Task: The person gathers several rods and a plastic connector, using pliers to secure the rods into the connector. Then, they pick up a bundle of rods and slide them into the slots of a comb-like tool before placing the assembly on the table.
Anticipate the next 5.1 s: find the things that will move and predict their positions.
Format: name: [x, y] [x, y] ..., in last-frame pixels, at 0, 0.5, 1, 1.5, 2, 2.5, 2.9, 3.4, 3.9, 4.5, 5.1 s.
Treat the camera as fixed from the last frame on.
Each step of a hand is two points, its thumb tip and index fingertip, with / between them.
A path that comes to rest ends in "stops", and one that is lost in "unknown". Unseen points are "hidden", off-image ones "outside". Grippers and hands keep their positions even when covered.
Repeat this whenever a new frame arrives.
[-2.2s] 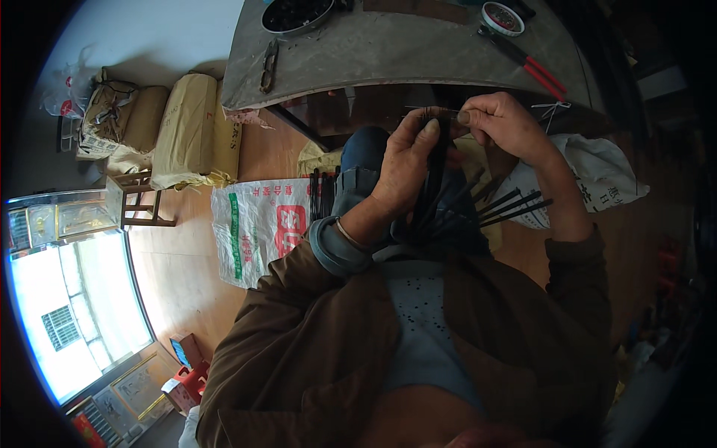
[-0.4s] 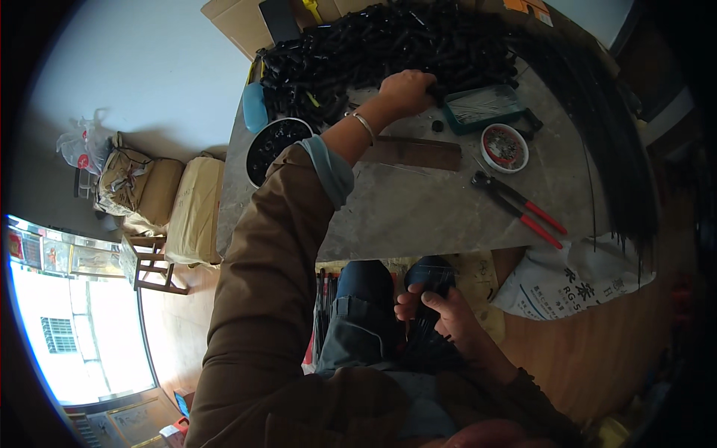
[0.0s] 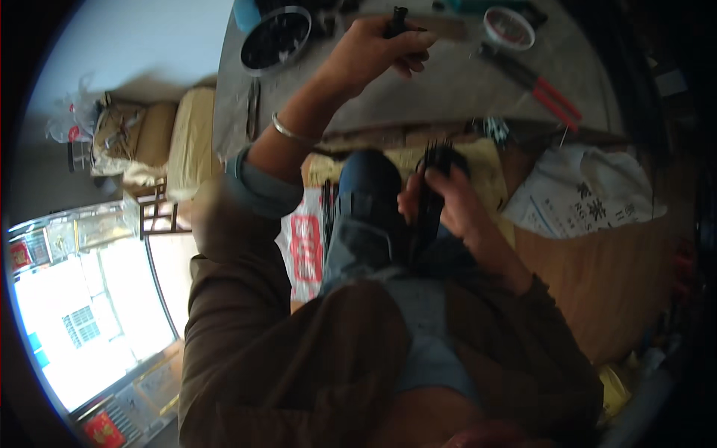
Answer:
bundle of black rods: [428, 213] [404, 246] [404, 244] [403, 243] [406, 247] stops
black plastic connector: [398, 22] [349, 154] [348, 148] [342, 148] [324, 147] [343, 152] [347, 152] [344, 153] [345, 150] [344, 180] [344, 187]
left hand: [430, 47]/[426, 46] [372, 154]/[382, 142] [378, 148]/[381, 139] [374, 147]/[378, 143] [354, 141]/[359, 140] [379, 152]/[379, 148] [383, 155]/[385, 149] [377, 155]/[382, 145] [375, 146]/[385, 147] [387, 184]/[386, 172] [378, 188]/[385, 174]
right hand: [429, 171]/[417, 172] [402, 194]/[387, 195] [399, 194]/[389, 195] [397, 195]/[391, 195] [406, 202]/[400, 203] [400, 204]/[392, 204] [400, 202]/[393, 203] [396, 203]/[392, 201] [395, 205]/[388, 204] [397, 202]/[397, 200] [392, 203]/[386, 207]

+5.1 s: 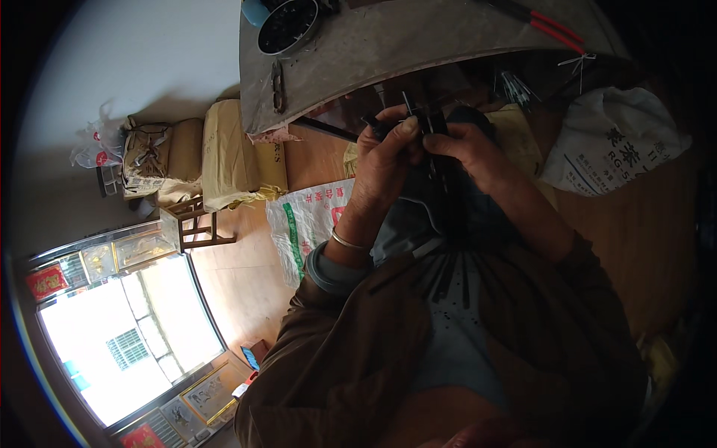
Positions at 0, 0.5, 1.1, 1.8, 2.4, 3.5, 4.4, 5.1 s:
black plastic connector: [375, 125] [384, 125] [386, 128] [414, 76] [410, 71] [410, 72] [414, 71] [412, 79]
left hand: [409, 120]/[413, 109] [411, 123]/[417, 113] [412, 117]/[428, 119] [412, 71]/[430, 75] [411, 73]/[423, 61] [408, 71]/[423, 57] [413, 72]/[426, 61] [398, 70]/[423, 69]
right hand: [427, 139]/[422, 148] [429, 140]/[421, 149] [423, 141]/[419, 120] [426, 138]/[423, 128] [426, 132]/[423, 126] stops

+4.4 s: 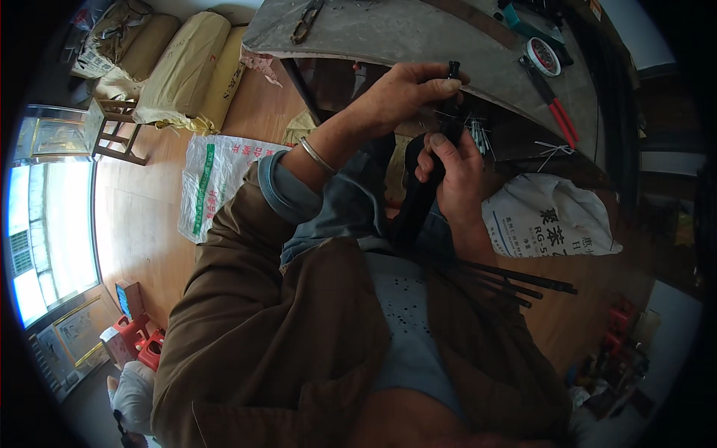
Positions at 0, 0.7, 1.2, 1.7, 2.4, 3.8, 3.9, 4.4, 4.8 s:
bundle of black rods: [421, 196] [420, 198] [427, 189] [429, 194] [431, 193] [426, 165] stops
black plastic connector: [453, 84] [446, 88] [446, 93] [450, 96] [456, 100] [467, 82] [466, 82] [458, 82] [458, 78]
left hand: [457, 85]/[464, 82] [444, 75]/[456, 87] [444, 130]/[444, 113] [444, 135]/[453, 115] [441, 136]/[457, 119] [461, 117]/[461, 98] [460, 118]/[460, 98] [453, 120]/[449, 99] [454, 110]/[450, 97]

